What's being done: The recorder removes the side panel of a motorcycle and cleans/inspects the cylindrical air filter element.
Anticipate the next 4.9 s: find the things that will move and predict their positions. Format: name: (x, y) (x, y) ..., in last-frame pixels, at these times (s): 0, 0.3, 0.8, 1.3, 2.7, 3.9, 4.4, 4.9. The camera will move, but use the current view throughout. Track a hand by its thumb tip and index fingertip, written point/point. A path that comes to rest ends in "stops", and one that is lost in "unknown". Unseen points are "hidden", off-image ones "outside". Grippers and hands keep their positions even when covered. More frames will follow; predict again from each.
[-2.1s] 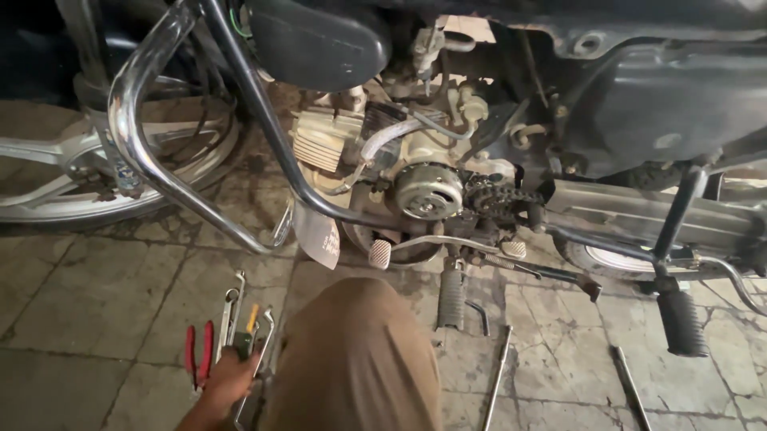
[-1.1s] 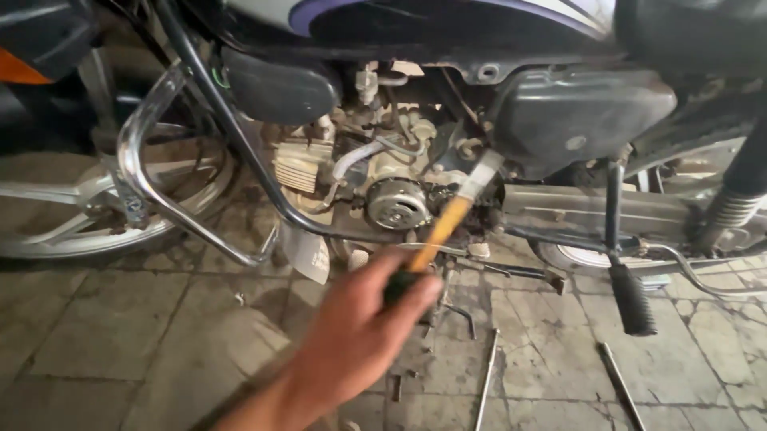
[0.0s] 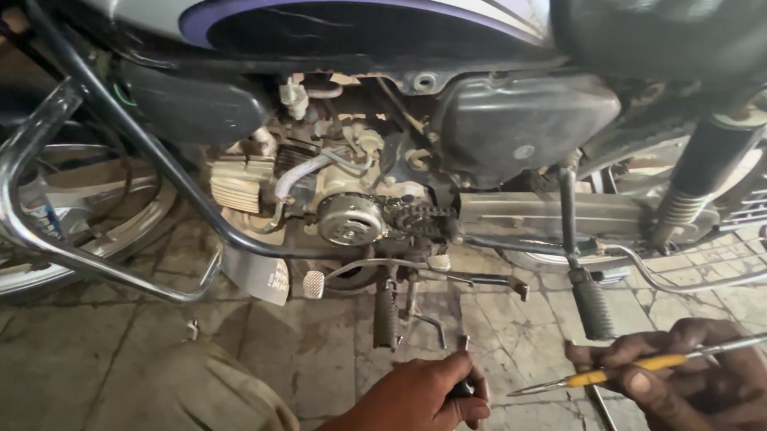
screwdriver with yellow shaft and green handle: (590, 378) (561, 389) (537, 396) (557, 405) (471, 272) (481, 249) (477, 255) (474, 240)
left hand: (486, 414)/(471, 391) outside/(479, 409) (490, 428)/(476, 407) outside/(485, 413) (485, 285)/(494, 298) (489, 265)/(503, 265) (518, 261)/(490, 277) (491, 247)/(503, 258)
right hand: (640, 364)/(656, 349) (606, 391)/(629, 367) (581, 395)/(601, 389) (530, 423)/(543, 413) (522, 289)/(510, 298) (498, 286)/(481, 277) (495, 286)/(482, 291) (478, 276)/(479, 277)

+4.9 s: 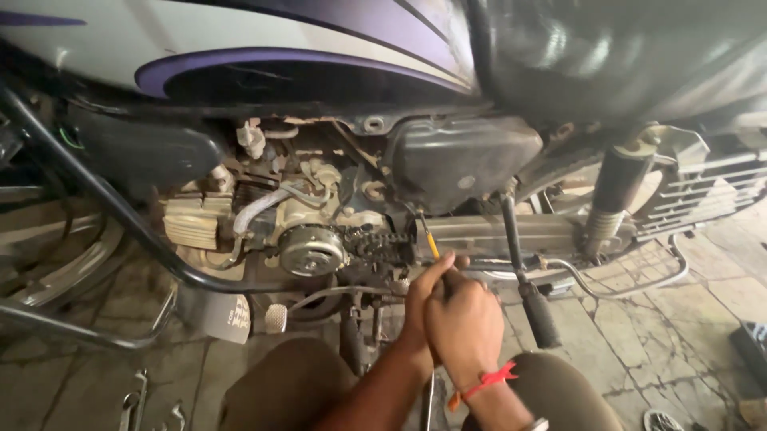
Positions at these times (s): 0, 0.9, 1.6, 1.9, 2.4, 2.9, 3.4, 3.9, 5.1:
screwdriver with yellow shaft and green handle: (434, 250) (430, 274) (434, 269) (436, 271) (429, 270) (431, 269) (439, 268) (430, 271) (472, 268)
left hand: (449, 256)/(460, 265) (429, 244)/(431, 248) (427, 239)/(439, 240) (425, 241)/(425, 244) (427, 234)/(430, 240) (428, 237)/(430, 243) (433, 239)/(432, 241) (431, 238)/(428, 240) (413, 209)/(414, 214)
right hand: (440, 284)/(442, 285) (426, 310)/(439, 289) (445, 304)/(436, 309) (434, 305)/(447, 301) (430, 304)/(449, 286) (432, 298)/(451, 293) (449, 288)/(457, 286) (435, 284)/(437, 293) (462, 302)/(473, 299)

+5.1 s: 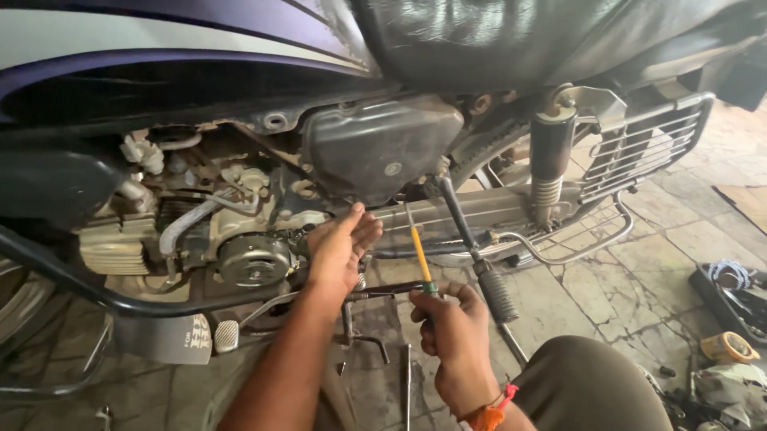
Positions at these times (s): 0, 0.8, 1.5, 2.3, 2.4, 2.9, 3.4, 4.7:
screwdriver with yellow shaft and green handle: (422, 260) (442, 223) (444, 215) (444, 207) (443, 207) (451, 219) (443, 218) (452, 223)
left hand: (358, 207)/(361, 213) (427, 221)/(429, 240) (443, 221)/(447, 218) (444, 217)/(448, 216) (444, 218)/(450, 217) (446, 205)/(451, 220) (432, 196)/(454, 205) (441, 205)/(448, 212)
right hand: (416, 296)/(429, 291) (457, 242)/(451, 238) (457, 234)/(448, 232) (459, 233)/(449, 229) (458, 233)/(448, 230) (453, 240)/(459, 224) (471, 240)/(454, 250) (465, 247)/(479, 233)

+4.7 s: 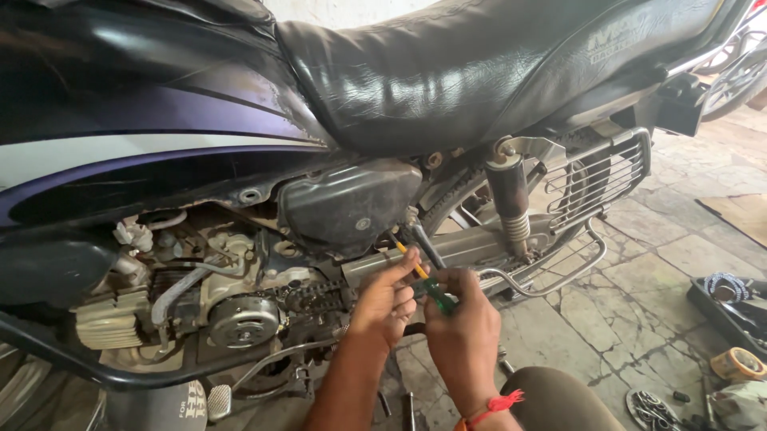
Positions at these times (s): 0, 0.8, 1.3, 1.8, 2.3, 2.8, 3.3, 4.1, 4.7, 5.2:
screwdriver with yellow shaft and green handle: (419, 271) (417, 270) (417, 271) (415, 271) (417, 273) (417, 276) (425, 277) (468, 252) (450, 200) (437, 182)
left hand: (410, 253)/(417, 259) (405, 257)/(420, 255) (402, 253)/(419, 253) (401, 249)/(416, 251) (399, 250)/(415, 249) (385, 238)/(393, 239) (386, 235)/(395, 237) (387, 250)/(397, 265) (416, 209)/(418, 202) (424, 217)/(412, 180)
right hand: (429, 294)/(443, 280) (428, 295)/(435, 313) (423, 298)/(440, 303) (420, 296)/(441, 302) (423, 298)/(441, 306) (433, 304)/(442, 289) (435, 304)/(450, 285) (474, 282)/(496, 271) (458, 225)/(481, 212) (439, 198)/(451, 185)

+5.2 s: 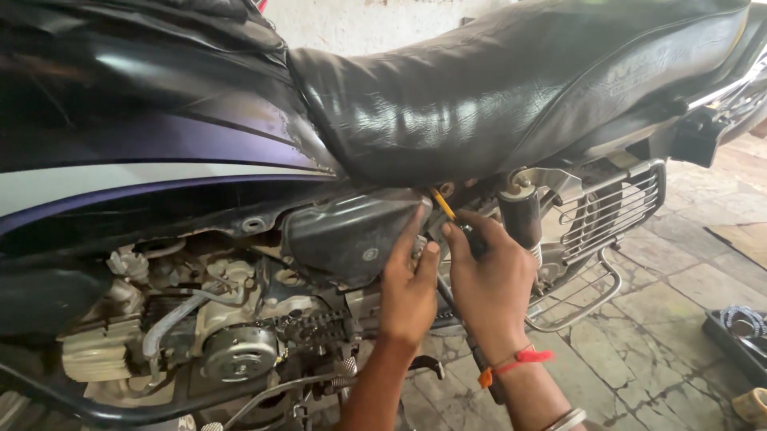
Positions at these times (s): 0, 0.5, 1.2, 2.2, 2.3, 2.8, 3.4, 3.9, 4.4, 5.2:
screwdriver with yellow shaft and green handle: (448, 211) (462, 239) (458, 237) (467, 227) (466, 228) (464, 226) (469, 229) (463, 221) stops
left hand: (434, 245)/(421, 207) (463, 254)/(440, 217) (459, 255)/(437, 216) (433, 210)/(418, 197) (431, 211)/(420, 198) (421, 209)/(419, 206) (431, 204)/(421, 200) stops
right hand: (450, 227)/(462, 214) (478, 264)/(495, 251) (472, 257)/(485, 244) (478, 252)/(489, 239) (465, 245)/(496, 246) (480, 243)/(500, 268) (477, 240)/(497, 246) (480, 240)/(502, 257) (478, 239)/(493, 227) (475, 243)/(497, 262)

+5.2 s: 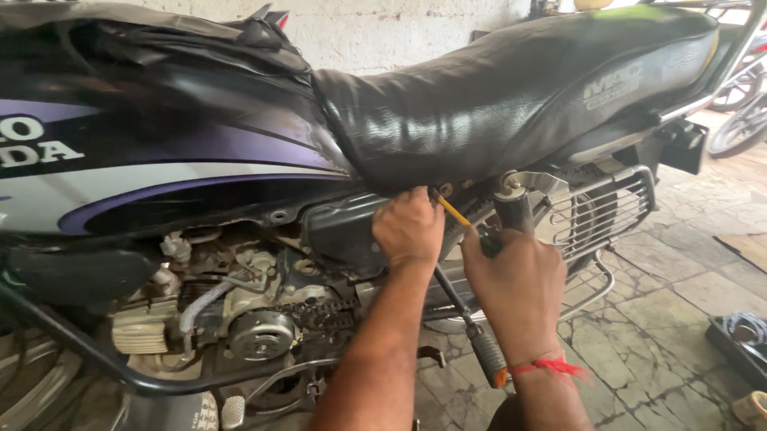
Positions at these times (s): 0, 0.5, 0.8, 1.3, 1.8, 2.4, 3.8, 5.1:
screwdriver with yellow shaft and green handle: (459, 217) (457, 222) (455, 227) (455, 219) (454, 218) (453, 217) (451, 217) (483, 222)
right hand: (471, 234)/(492, 251) (468, 242)/(476, 233) (469, 245)/(475, 235) (467, 236)/(487, 243) (468, 236)/(475, 221) (463, 237)/(478, 227) (465, 233)/(482, 220) (491, 242)/(510, 236)

